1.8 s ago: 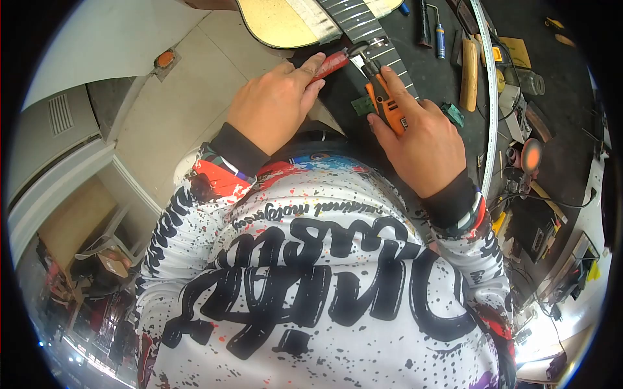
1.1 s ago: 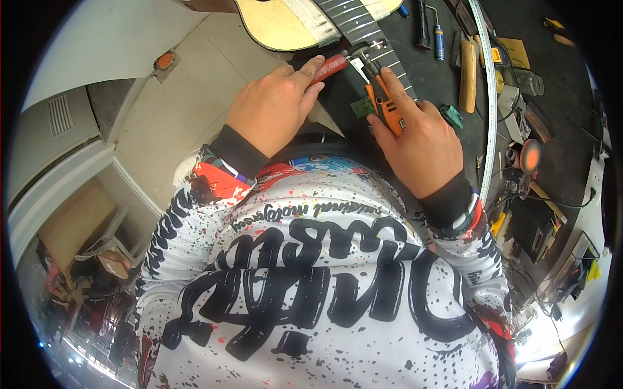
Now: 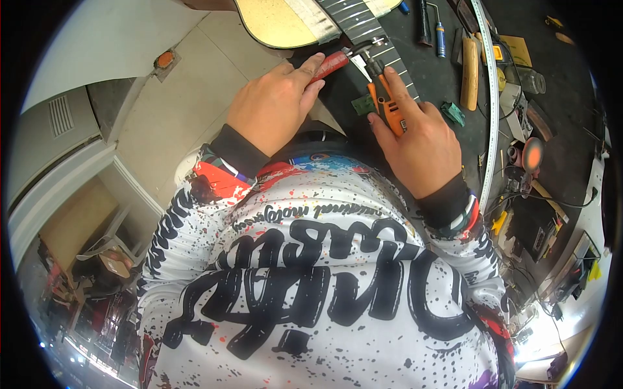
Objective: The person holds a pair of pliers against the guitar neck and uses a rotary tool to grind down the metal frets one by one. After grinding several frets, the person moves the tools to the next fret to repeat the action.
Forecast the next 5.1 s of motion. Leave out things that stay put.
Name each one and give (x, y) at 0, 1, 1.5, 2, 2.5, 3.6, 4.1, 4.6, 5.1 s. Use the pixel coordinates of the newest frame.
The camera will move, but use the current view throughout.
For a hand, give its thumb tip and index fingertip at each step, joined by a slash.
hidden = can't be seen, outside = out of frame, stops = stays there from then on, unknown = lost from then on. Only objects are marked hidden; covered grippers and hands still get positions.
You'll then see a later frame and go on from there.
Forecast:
orange and black rotary tool: (388, 104) (386, 106) (385, 106) (385, 107) (383, 107) (384, 106) (417, 103) (402, 97) (406, 97)
left hand: (317, 83)/(316, 55) (318, 83)/(317, 55) (317, 82)/(316, 55) (319, 82)/(318, 55) (320, 82)/(318, 54) (321, 83)/(320, 54) (326, 77)/(321, 52) stops
right hand: (375, 117)/(385, 68) (376, 116)/(386, 68) (376, 116)/(385, 69) (375, 116)/(385, 69) (375, 116)/(384, 69) (373, 117)/(383, 68) (401, 112)/(416, 63) (390, 109)/(397, 62) (395, 109)/(403, 62)

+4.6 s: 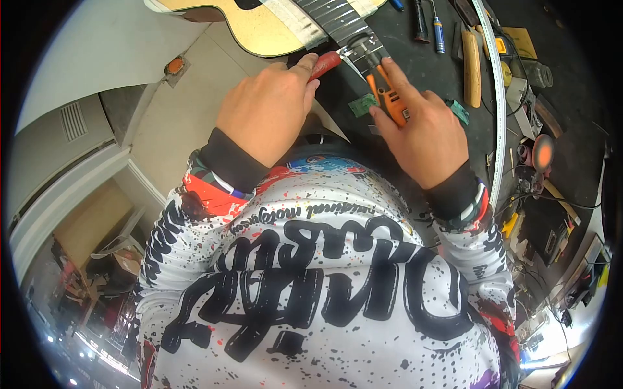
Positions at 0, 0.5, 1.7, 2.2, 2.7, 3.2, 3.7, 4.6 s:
red-handled metal fret guard tool (pliers): (328, 61) (328, 61) (326, 54) (313, 54) (319, 56) stops
orange and black rotary tool: (390, 97) (395, 97) (410, 90) (394, 90) (373, 96) stops
left hand: (311, 81)/(308, 59) (313, 80)/(309, 56) (311, 77)/(307, 53) (298, 76)/(296, 52) (305, 78)/(302, 53) stops
right hand: (379, 111)/(383, 61) (384, 110)/(389, 61) (395, 101)/(408, 52) (382, 103)/(391, 51) (365, 109)/(368, 55) stops

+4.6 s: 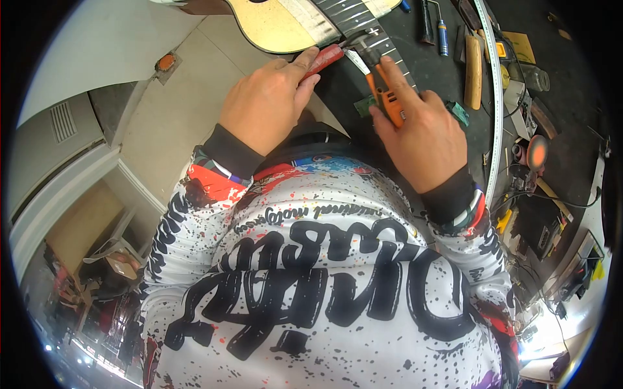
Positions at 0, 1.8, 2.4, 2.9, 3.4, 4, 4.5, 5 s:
right hand: (379, 109)/(382, 59) (373, 113)/(377, 62) (374, 115)/(377, 62) (374, 114)/(377, 61) (385, 105)/(395, 54) (376, 114)/(381, 62) (373, 114)/(378, 63) unknown

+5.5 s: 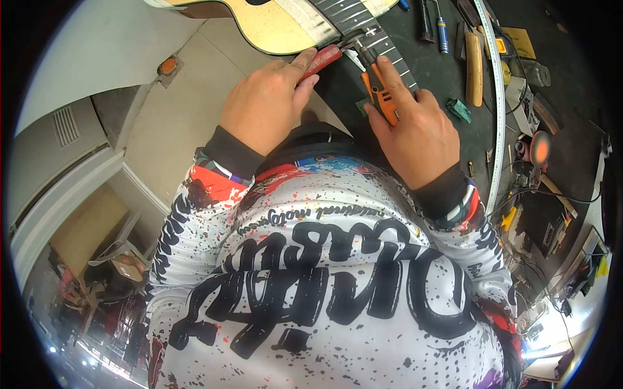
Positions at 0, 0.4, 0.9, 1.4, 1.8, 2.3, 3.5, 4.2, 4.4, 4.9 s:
red-handled metal fret guard tool (pliers): (327, 55) (328, 56) (328, 56) (328, 56) (328, 56) (327, 56) (329, 55) (328, 56) (325, 54) (258, 121)
orange and black rotary tool: (384, 95) (387, 97) (382, 99) (389, 95) (384, 98) (390, 95) (388, 97) (400, 92) (449, 108) (406, 198)
left hand: (314, 78)/(310, 52) (315, 76)/(311, 50) (315, 78)/(312, 52) (313, 78)/(309, 52) (315, 78)/(312, 51) (310, 78)/(307, 52) (315, 78)/(311, 54) (311, 78)/(308, 52) (310, 78)/(308, 50) (249, 134)/(252, 109)
right hand: (374, 107)/(379, 57) (377, 109)/(383, 59) (372, 111)/(377, 60) (381, 109)/(386, 59) (376, 111)/(380, 60) (379, 108)/(384, 57) (378, 112)/(383, 59) (385, 106)/(395, 54) (423, 113)/(456, 67) (389, 211)/(413, 166)

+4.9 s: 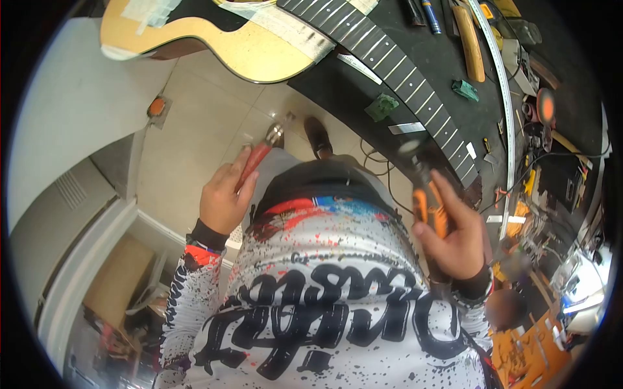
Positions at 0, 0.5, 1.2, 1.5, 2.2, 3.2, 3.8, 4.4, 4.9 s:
red-handled metal fret guard tool (pliers): (258, 156) (287, 168) (293, 172) (304, 172) (388, 106) (365, 125) (355, 120) stops
orange and black rotary tool: (429, 206) (395, 226) (387, 234) (401, 243) (508, 202) (505, 141) stops
left hand: (252, 171)/(248, 145) (280, 179)/(280, 159) (286, 184)/(287, 165) (295, 184)/(297, 163) (377, 128)/(377, 91) (363, 152)/(352, 119) (353, 146)/(341, 113) (353, 147)/(341, 115) (353, 148)/(339, 118)
right hand: (414, 224)/(429, 170) (387, 238)/(398, 205) (378, 247)/(390, 215) (389, 256)/(405, 221) (502, 225)/(509, 178) (502, 140)/(505, 123) stops

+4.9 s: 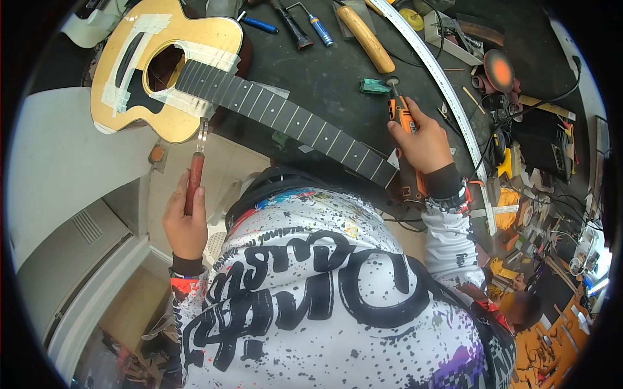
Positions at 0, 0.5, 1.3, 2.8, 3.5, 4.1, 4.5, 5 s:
red-handled metal fret guard tool (pliers): (197, 167) (197, 166) (196, 165) (197, 166) (202, 145) (226, 120) stops
orange and black rotary tool: (402, 122) (402, 119) (403, 120) (408, 127) (406, 116) (349, 119) (296, 111) (291, 111)
left hand: (198, 187)/(186, 169) (198, 186)/(186, 166) (197, 184)/(184, 165) (199, 185)/(186, 166) (201, 164)/(191, 145) (223, 141)/(216, 121) stops
right hand: (392, 121)/(407, 98) (390, 121)/(407, 98) (391, 122)/(407, 99) (397, 131)/(414, 108) (394, 128)/(406, 92) (343, 138)/(343, 88) (294, 132)/(284, 82) (291, 130)/(277, 85)

